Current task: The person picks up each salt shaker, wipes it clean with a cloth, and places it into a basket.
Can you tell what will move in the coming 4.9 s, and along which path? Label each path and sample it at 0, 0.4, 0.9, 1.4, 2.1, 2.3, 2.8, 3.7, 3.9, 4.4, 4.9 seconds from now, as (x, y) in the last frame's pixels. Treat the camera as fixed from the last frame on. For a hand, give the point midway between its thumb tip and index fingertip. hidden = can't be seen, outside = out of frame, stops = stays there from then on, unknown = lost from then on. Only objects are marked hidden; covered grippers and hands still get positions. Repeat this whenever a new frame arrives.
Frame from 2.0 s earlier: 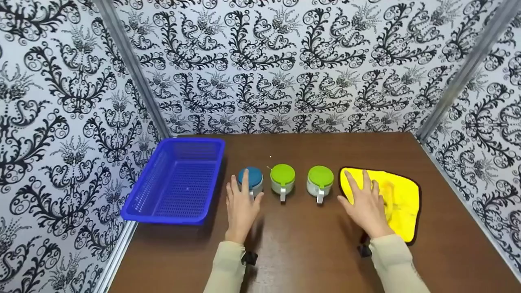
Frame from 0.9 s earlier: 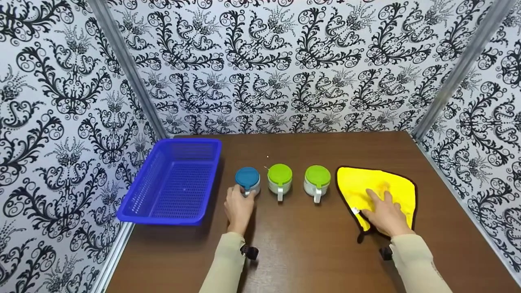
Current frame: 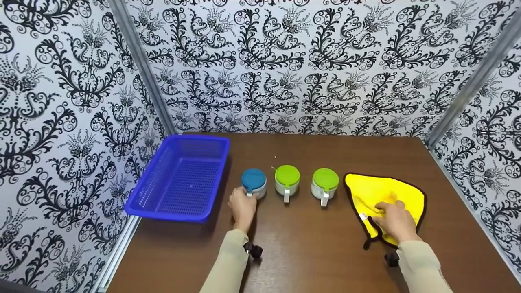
salt shaker with blue lid: (254, 182) (255, 182) (254, 176) (253, 170) (254, 162) (257, 162) (260, 161) (265, 159) stops
yellow cloth with black edging: (385, 201) (384, 202) (382, 203) (375, 194) (364, 173) (355, 166) (327, 162) (282, 165) (281, 167) (280, 170) (277, 178)
left hand: (255, 197) (254, 196) (253, 191) (250, 184) (251, 177) (252, 177) (255, 176) (264, 178) (264, 179) (263, 179) (261, 174)
right hand: (376, 216) (375, 217) (376, 218) (386, 200) (380, 174) (372, 166) (342, 161) (287, 156) (285, 159) (286, 168) (285, 179)

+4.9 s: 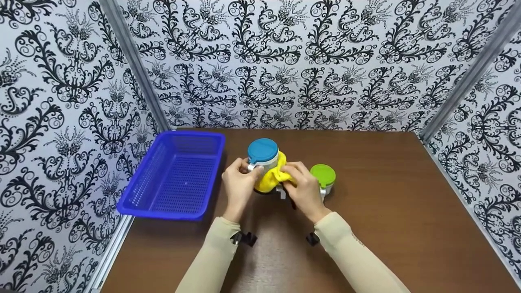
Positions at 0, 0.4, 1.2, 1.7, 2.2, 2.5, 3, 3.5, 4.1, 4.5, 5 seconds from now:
salt shaker with blue lid: (263, 155) (265, 155) (264, 159) (263, 161) (265, 162) (266, 163) stops
yellow cloth with black edging: (274, 176) (275, 177) (279, 171) (280, 169) (280, 172) (283, 176) (282, 180) (284, 179) (287, 173) stops
right hand: (282, 176) (283, 176) (285, 164) (285, 160) (285, 162) (287, 164) (290, 169) (291, 168) (290, 161) stops

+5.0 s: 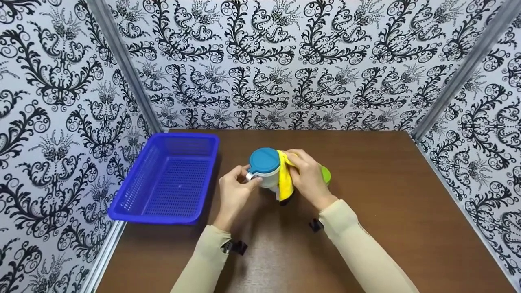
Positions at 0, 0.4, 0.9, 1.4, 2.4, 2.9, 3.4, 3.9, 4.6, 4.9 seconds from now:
salt shaker with blue lid: (265, 165) (265, 164) (265, 164) (264, 166) (269, 171) (269, 170) (268, 171) (266, 171) (272, 173) (277, 182)
yellow cloth with black edging: (286, 175) (284, 181) (283, 181) (282, 179) (289, 177) (289, 182) (288, 187) (285, 186) (293, 178) (296, 170)
left hand: (257, 181) (256, 180) (255, 180) (254, 182) (257, 185) (258, 185) (257, 186) (256, 185) (259, 189) (262, 195)
right hand: (285, 160) (284, 166) (285, 168) (285, 166) (286, 160) (288, 166) (285, 173) (286, 172) (292, 161) (298, 156)

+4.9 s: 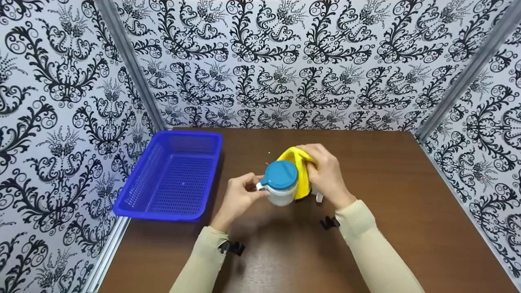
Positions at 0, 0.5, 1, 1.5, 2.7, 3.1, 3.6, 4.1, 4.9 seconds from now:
salt shaker with blue lid: (281, 181) (287, 191) (284, 180) (273, 165) (276, 173) (273, 171) (273, 167) (268, 165) (275, 169)
yellow cloth with black edging: (300, 168) (305, 184) (301, 196) (295, 178) (296, 162) (288, 164) (293, 166) (277, 183) (297, 171)
left hand: (265, 193) (270, 198) (268, 190) (263, 180) (266, 188) stops
right hand: (302, 155) (289, 173) (291, 177) (291, 169) (291, 160) (286, 170) (292, 165) (274, 178) (294, 165)

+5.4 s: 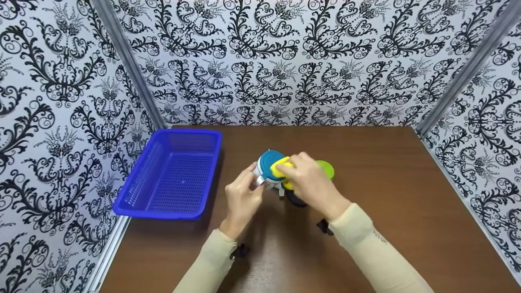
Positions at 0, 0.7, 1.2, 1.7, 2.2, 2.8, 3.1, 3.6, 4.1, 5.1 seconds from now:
salt shaker with blue lid: (271, 166) (268, 163) (274, 169) (273, 169) (271, 167) (274, 175) (275, 174) (270, 171) (271, 168) (279, 176)
yellow cloth with black edging: (286, 174) (279, 177) (295, 168) (289, 169) (279, 179) (295, 172) (296, 171) (274, 172) (272, 175) (293, 161)
right hand: (283, 174) (273, 179) (292, 162) (285, 167) (274, 181) (290, 166) (292, 163) (277, 175) (273, 180) (292, 161)

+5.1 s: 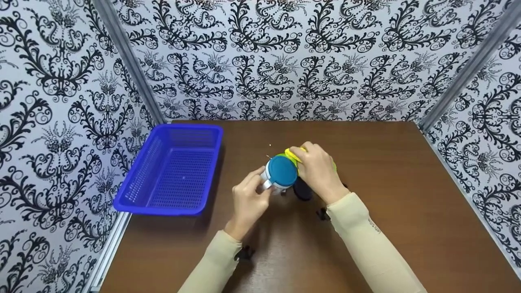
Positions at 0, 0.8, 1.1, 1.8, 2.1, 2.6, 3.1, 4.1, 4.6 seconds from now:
salt shaker with blue lid: (281, 173) (271, 173) (273, 182) (275, 176) (270, 168) (244, 151) (201, 132) (176, 147) (178, 148)
yellow cloth with black edging: (296, 157) (272, 170) (273, 171) (280, 176) (293, 174) (317, 167) (338, 168) (342, 178) (341, 180)
left hand: (271, 187) (267, 189) (268, 191) (269, 189) (261, 181) (233, 164) (193, 142) (170, 155) (172, 156)
right hand: (294, 157) (276, 175) (275, 173) (281, 179) (288, 168) (316, 155) (337, 155) (342, 165) (343, 166)

